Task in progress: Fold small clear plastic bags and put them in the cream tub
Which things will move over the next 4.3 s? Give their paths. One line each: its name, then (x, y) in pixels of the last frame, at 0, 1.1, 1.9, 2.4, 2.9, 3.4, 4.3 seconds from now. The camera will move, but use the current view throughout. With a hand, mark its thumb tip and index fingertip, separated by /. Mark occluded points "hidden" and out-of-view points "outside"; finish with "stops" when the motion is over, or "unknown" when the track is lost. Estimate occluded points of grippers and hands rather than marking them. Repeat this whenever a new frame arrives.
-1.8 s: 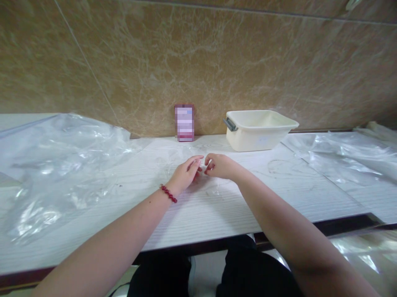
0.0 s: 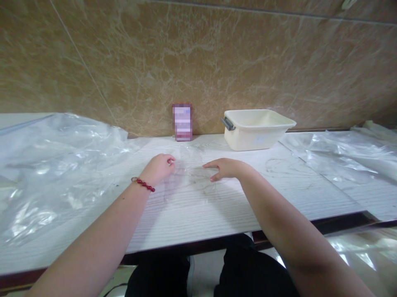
small clear plastic bag: (189, 175) (185, 175) (186, 175) (187, 176) (185, 177) (183, 178) (177, 164)
left hand: (173, 164)/(174, 161) (168, 164)/(161, 149) (176, 157)/(176, 148) (179, 163)/(185, 157) (176, 162)/(180, 155) (168, 155)/(174, 152) (160, 160)/(179, 153)
right hand: (213, 181)/(202, 167) (211, 183)/(202, 167) (208, 176)/(203, 166) (208, 176)/(202, 164) (198, 181)/(195, 178) (208, 212)/(204, 203) (205, 159)/(203, 159)

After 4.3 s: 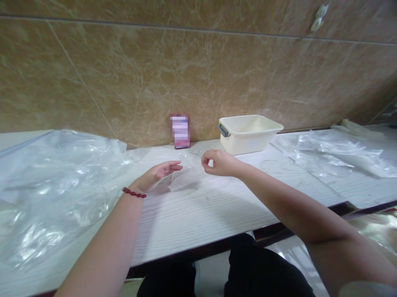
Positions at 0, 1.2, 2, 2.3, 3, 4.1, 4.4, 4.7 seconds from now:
small clear plastic bag: (181, 173) (184, 166) (185, 165) (185, 166) (183, 165) (188, 165) stops
left hand: (166, 172)/(181, 163) (169, 164)/(163, 158) (170, 163)/(166, 157) (169, 163)/(161, 158) (173, 170)/(169, 166) (194, 180)/(189, 168) (194, 179)/(189, 168) (192, 177)/(190, 167)
right hand: (207, 167)/(204, 167) (200, 166)/(201, 166) (203, 158)/(202, 154) (202, 157)/(201, 154) (183, 171)/(182, 161) (202, 174)/(200, 175) (202, 173)/(201, 174) (202, 170)/(199, 170)

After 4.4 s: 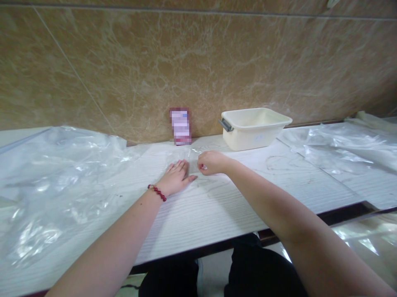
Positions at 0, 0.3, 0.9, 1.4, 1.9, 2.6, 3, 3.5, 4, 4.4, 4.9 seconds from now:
left hand: (194, 176)/(190, 165) (192, 174)/(190, 163) (192, 171)/(194, 174) (179, 156)/(186, 155) (174, 157)/(181, 153) (178, 163)/(181, 158) (178, 167)/(180, 161) (169, 154)/(180, 153) (174, 155)/(181, 158) (170, 154)/(177, 152) (168, 152)/(175, 150)
right hand: (203, 170)/(202, 171) (203, 167)/(200, 167) (198, 153)/(194, 155) (211, 136)/(196, 146) (196, 160)/(189, 153) (197, 155)/(199, 155) (200, 156)/(205, 156) (200, 157)/(206, 157) (199, 158)/(206, 157) (200, 148)/(203, 147) (194, 157)/(191, 156)

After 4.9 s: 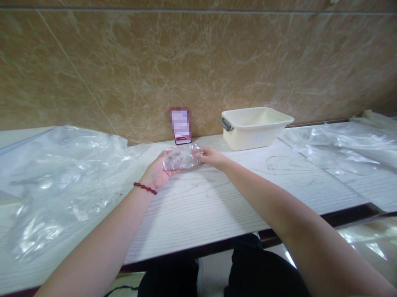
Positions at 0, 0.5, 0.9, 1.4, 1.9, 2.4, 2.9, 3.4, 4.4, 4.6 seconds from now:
small clear plastic bag: (183, 158) (183, 158) (185, 156) (184, 160) (183, 161) (183, 162) (183, 162) (183, 163) (186, 166) (187, 168)
left hand: (167, 151)/(174, 149) (168, 152)/(176, 151) (174, 155)/(178, 152) (168, 152)/(173, 155) (167, 152)/(170, 159) (165, 155)/(168, 162) (165, 155)/(169, 161) (166, 155)/(170, 161) (170, 159)/(172, 164) (174, 161)/(175, 166)
right hand: (193, 157)/(191, 156) (193, 159)/(195, 160) (195, 156)/(195, 157) (192, 160)/(191, 160) (191, 160)/(192, 161) (190, 160)/(193, 161) (193, 160)/(195, 148) (195, 158)/(189, 155) (202, 150)/(195, 151) (193, 152)/(187, 153)

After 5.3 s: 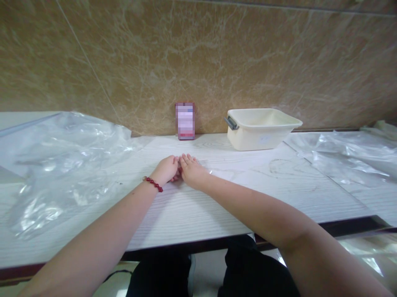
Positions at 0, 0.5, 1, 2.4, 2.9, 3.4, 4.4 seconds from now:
small clear plastic bag: (191, 168) (186, 170) (186, 169) (193, 167) (193, 163) (193, 165) (182, 160)
left hand: (179, 158)/(180, 165) (177, 161)/(175, 167) (175, 159)/(174, 166) (186, 164)/(184, 159) (180, 152)/(177, 142) (184, 156)/(186, 157) (172, 148)/(176, 143)
right hand: (182, 170)/(179, 158) (179, 172)/(181, 159) (180, 169)/(183, 157) (189, 153)/(192, 159) (194, 146)/(195, 155) (192, 147)/(193, 156) (186, 155)/(189, 162)

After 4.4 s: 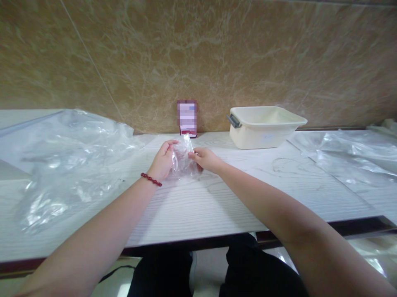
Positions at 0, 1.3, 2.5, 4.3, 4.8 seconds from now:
small clear plastic bag: (184, 158) (201, 136) (262, 112) (268, 122) hidden
left hand: (174, 146)/(178, 141) (189, 156)/(189, 149) (188, 155)/(187, 151) (189, 157)/(189, 154) (188, 157)/(190, 155)
right hand: (189, 153)/(191, 160) (206, 132)/(205, 135) (264, 113)/(265, 113) (265, 118)/(265, 120) (263, 128)/(262, 125)

